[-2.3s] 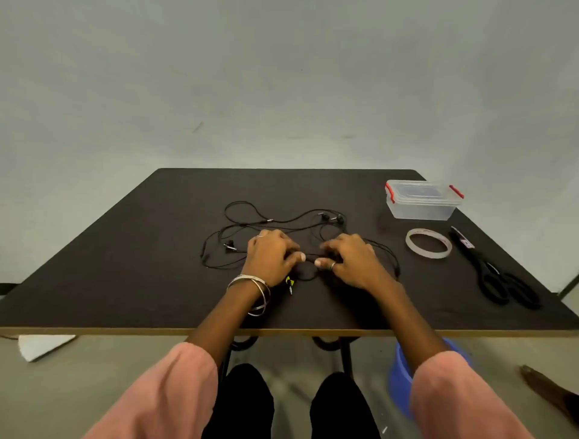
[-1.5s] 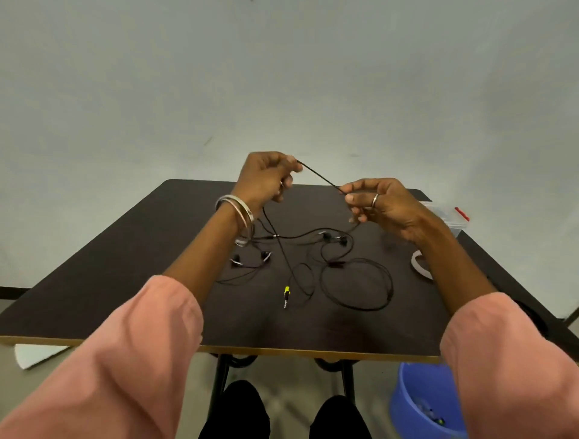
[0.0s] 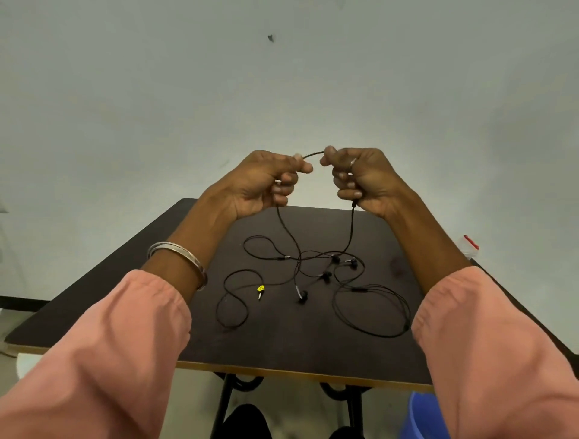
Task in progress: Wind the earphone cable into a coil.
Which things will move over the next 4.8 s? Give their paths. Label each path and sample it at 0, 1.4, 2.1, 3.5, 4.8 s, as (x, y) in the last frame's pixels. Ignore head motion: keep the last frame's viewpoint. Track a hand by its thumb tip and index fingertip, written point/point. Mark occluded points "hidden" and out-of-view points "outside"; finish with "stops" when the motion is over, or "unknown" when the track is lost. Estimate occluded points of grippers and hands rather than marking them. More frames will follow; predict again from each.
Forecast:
black earphones with yellow-tagged plug: (297, 249) (302, 239) (297, 250) (318, 256) (295, 278)
left hand: (303, 158)/(310, 171) (293, 134)/(301, 146) (290, 198)/(290, 213) (274, 239)/(280, 260) (281, 262)/(272, 234)
right hand: (325, 150)/(324, 166) (301, 169)/(296, 167) (322, 214)/(327, 198) (344, 239)/(343, 214) (300, 278)/(296, 281)

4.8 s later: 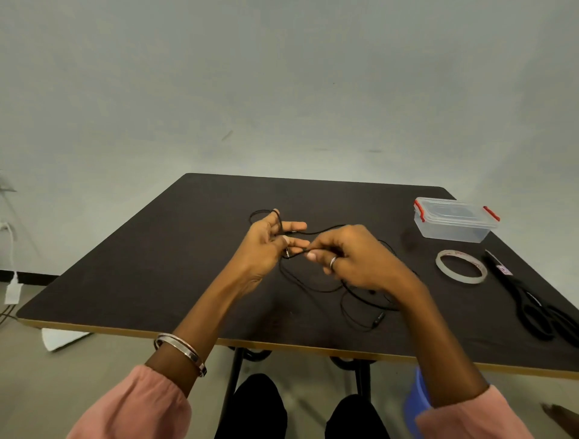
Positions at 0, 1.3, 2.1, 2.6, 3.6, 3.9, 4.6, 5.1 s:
black earphones with yellow-tagged plug: (303, 253) (292, 261) (296, 249) (311, 249) (310, 247) (301, 226) (296, 241) (310, 249)
left hand: (288, 237)/(278, 207) (286, 217)/(294, 203) (287, 216)/(299, 202) (302, 251)/(317, 235) (306, 242)/(326, 235) (292, 214)/(314, 202) (286, 224)/(293, 208) (303, 242)/(324, 252)
right hand: (308, 252)/(304, 256) (298, 278)/(289, 275) (302, 264)/(292, 260) (331, 205)/(322, 202) (327, 204)/(319, 199) (315, 229)/(308, 234) (313, 229)/(304, 219) (322, 227)/(315, 216)

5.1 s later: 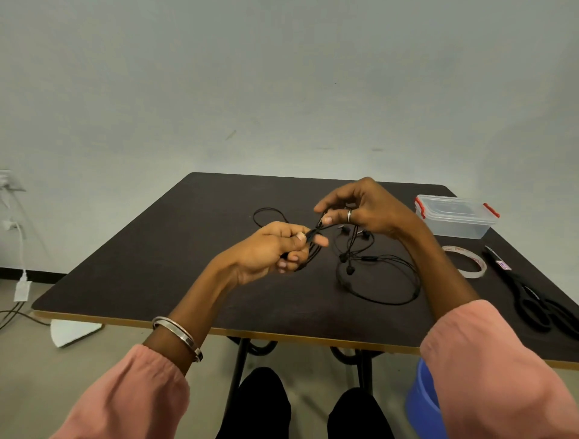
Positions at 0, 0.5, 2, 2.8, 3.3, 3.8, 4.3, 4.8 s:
black earphones with yellow-tagged plug: (312, 243) (301, 221) (312, 253) (315, 267) (323, 261) (316, 255) (317, 251) (274, 253)
left hand: (305, 236)/(326, 245) (287, 206)/(308, 205) (309, 230)/(318, 245) (312, 238)/(312, 260) (315, 239)/(315, 247) (312, 233)/(313, 244) (309, 225)/(313, 238) (267, 240)/(268, 239)
right hand: (324, 221)/(317, 211) (328, 213)/(323, 222) (318, 231)/(307, 238) (312, 253)/(307, 258) (331, 250)/(314, 243) (330, 255)/(327, 235) (321, 245)/(325, 231) (289, 247)/(284, 240)

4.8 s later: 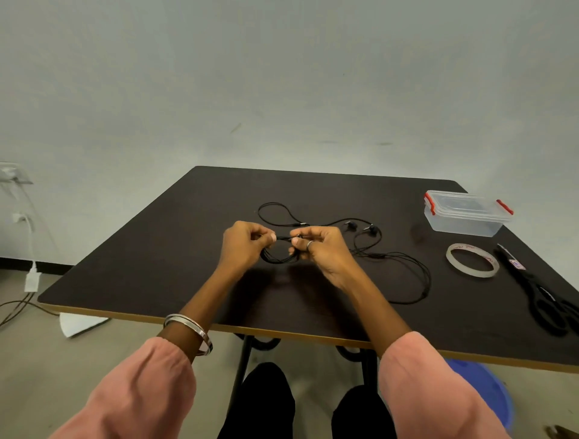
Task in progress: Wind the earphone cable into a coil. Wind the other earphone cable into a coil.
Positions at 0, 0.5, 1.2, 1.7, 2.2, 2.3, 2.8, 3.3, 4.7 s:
black earphones with yellow-tagged plug: (280, 250) (252, 249) (277, 245) stops
plain black earphones: (364, 243) (364, 243) (364, 243) (361, 234) (369, 247) (366, 245) (369, 230) (362, 196) (355, 205)
left hand: (272, 236)/(273, 235) (251, 241)/(251, 235) (249, 212)/(253, 230) (321, 222)/(331, 219) (322, 230)/(332, 225) (323, 230)/(333, 224) (357, 186)/(360, 168) (298, 107)/(306, 109) (354, 147)/(358, 159)
right hand: (294, 243)/(290, 235) (292, 252)/(276, 229) (355, 221)/(355, 224) (368, 252)/(364, 254) (376, 230)/(387, 237) (369, 242)/(389, 241) (364, 174)/(363, 179) (414, 179)/(412, 186) (400, 175)/(392, 182)

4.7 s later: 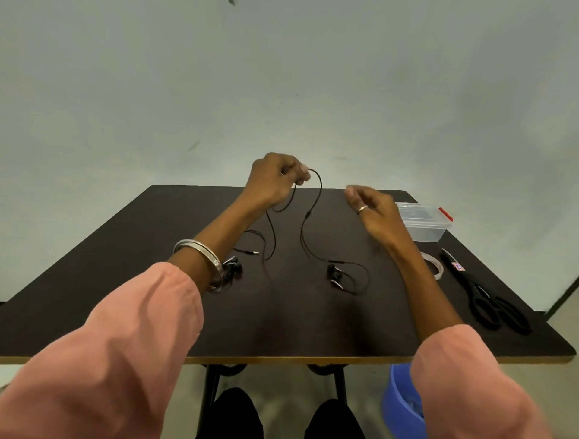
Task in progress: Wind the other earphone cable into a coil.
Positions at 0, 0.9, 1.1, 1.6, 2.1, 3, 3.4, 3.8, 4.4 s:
plain black earphones: (306, 222) (320, 248) (314, 248) (323, 249) (337, 248) (342, 254) (334, 260) (337, 268) (331, 264)
left hand: (302, 167)/(307, 177) (306, 200)/(309, 199) (307, 195)/(306, 194) (302, 196)/(305, 200) (305, 213)/(309, 217) (302, 217)/(309, 230) (308, 219)/(317, 234) (316, 235)/(332, 234) (303, 244)/(311, 228)
right hand: (346, 191)/(342, 197) (315, 216)/(329, 177) (324, 196)/(321, 202) (329, 222)/(350, 193) (401, 156)/(390, 159) (369, 204)/(369, 188) (327, 218)/(319, 217) (326, 235)/(315, 236) (319, 229)/(318, 232)

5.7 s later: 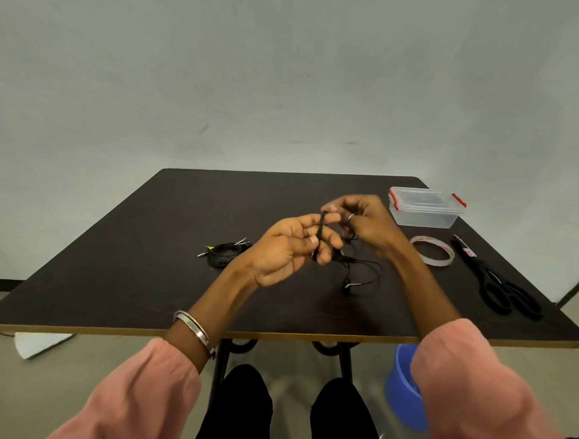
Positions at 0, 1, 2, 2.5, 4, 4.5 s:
plain black earphones: (327, 246) (330, 240) (335, 235) (290, 210) (286, 198) (312, 226)
left hand: (320, 240)/(339, 220) (313, 231)/(334, 229) (312, 226)/(330, 226) (276, 181)/(292, 170) (274, 170)/(287, 164) (302, 215)/(310, 214)
right hand: (331, 209)/(324, 211) (327, 208)/(325, 200) (340, 190)/(335, 187) (301, 257)/(297, 258) (302, 248)/(292, 245) (326, 216)/(319, 220)

